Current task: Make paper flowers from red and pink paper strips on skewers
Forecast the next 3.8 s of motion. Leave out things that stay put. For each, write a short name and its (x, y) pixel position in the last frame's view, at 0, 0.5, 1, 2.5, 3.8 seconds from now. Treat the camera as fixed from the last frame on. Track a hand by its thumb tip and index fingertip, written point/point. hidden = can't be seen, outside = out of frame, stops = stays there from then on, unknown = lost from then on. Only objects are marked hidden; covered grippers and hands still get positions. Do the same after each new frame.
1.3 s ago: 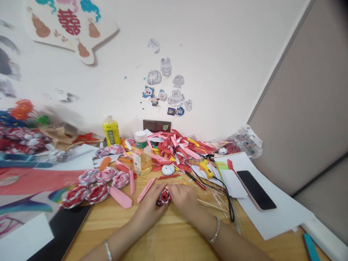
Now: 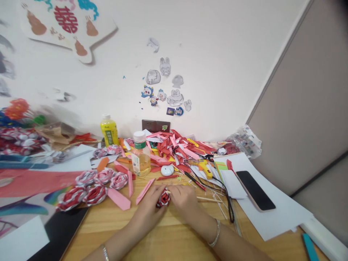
red and white paper rose: (164, 198) (164, 198) (164, 198) (163, 198) (156, 192)
left hand: (164, 202)/(170, 185) (164, 202)/(172, 187) (165, 202)/(172, 186) (165, 202)/(171, 187) (164, 197)/(159, 181)

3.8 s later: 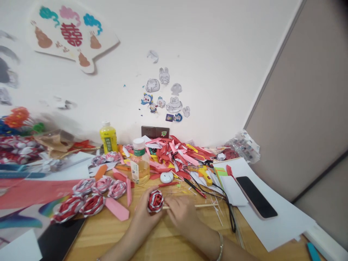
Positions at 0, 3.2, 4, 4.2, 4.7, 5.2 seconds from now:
red and white paper rose: (156, 201) (162, 207) stops
wooden skewer: (198, 206) (204, 208) (203, 211) (204, 215) (204, 218) (205, 218)
left hand: (163, 206)/(159, 189) (170, 213)/(166, 196) stops
right hand: (168, 205)/(163, 204) (170, 197)/(168, 197) (168, 199)/(166, 200) (169, 200)/(165, 200) (170, 201)/(166, 202) (171, 200)/(170, 203)

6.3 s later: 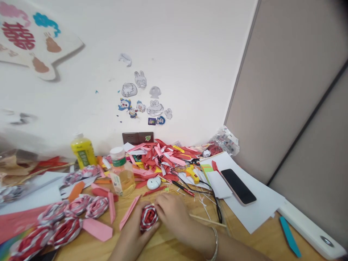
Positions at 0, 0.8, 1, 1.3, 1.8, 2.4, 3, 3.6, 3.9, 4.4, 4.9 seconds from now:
wooden skewer: (194, 217) (197, 218) (197, 219) (202, 221) hidden hidden (196, 219) stops

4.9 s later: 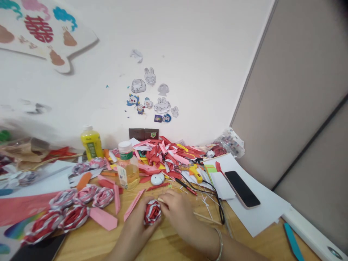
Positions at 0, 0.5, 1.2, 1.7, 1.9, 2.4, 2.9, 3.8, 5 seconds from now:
red and white paper rose: (152, 212) (153, 212) (153, 212) (152, 210) (152, 210) (152, 203) (151, 206) (152, 206) (153, 208)
wooden skewer: (197, 215) (197, 215) (197, 214) hidden hidden hidden hidden (197, 206) (204, 220)
left hand: (160, 215)/(158, 203) (160, 215)/(158, 201) (159, 214)/(158, 202) (159, 213)/(158, 198) (156, 214)/(156, 193) (154, 211)/(152, 193) (156, 209)/(154, 196) (158, 211)/(157, 200) (158, 212)/(157, 200)
right hand: (161, 202)/(160, 206) (162, 202)/(158, 206) (161, 201)/(158, 205) (163, 193)/(161, 198) (167, 188)/(162, 187) (163, 196)/(157, 197) (161, 200)/(158, 201) (161, 199)/(156, 200) (161, 200)/(161, 205)

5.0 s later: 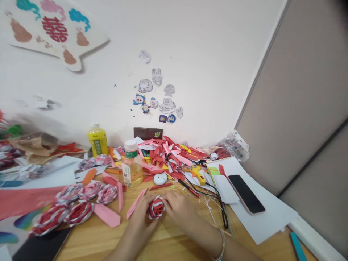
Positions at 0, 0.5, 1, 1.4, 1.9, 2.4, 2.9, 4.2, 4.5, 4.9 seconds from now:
red and white paper rose: (156, 207) (156, 207) (157, 207) (157, 208) (156, 207) (157, 207) (157, 206) (160, 213) (161, 210) (157, 203)
wooden skewer: (207, 223) (207, 221) (203, 218) (204, 217) (202, 215) (201, 215) (200, 211) (176, 197) (175, 194) (173, 195)
left hand: (161, 212)/(160, 200) (161, 211)/(160, 199) (161, 212)/(160, 199) (161, 213)/(160, 200) (160, 210)/(159, 198) (159, 211)/(158, 198) (160, 211)/(159, 198) (159, 220)/(162, 204) (161, 217)/(163, 201) (160, 211)/(156, 193)
right hand: (164, 200)/(163, 205) (165, 198)/(163, 204) (164, 198)/(163, 203) (164, 200)/(162, 204) (164, 198)/(165, 202) (166, 198)/(163, 201) (166, 196)/(164, 201) (166, 206)/(170, 209) (167, 198)/(178, 205) (164, 198)/(177, 204)

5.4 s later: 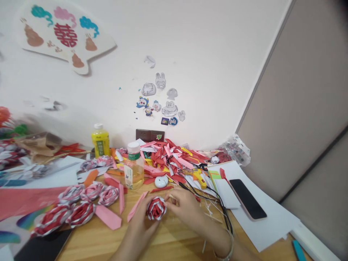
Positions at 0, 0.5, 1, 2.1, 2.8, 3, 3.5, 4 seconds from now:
wooden skewer: (174, 199) (202, 214) (205, 212) (205, 215) (206, 217) (204, 214) (204, 220) (203, 216)

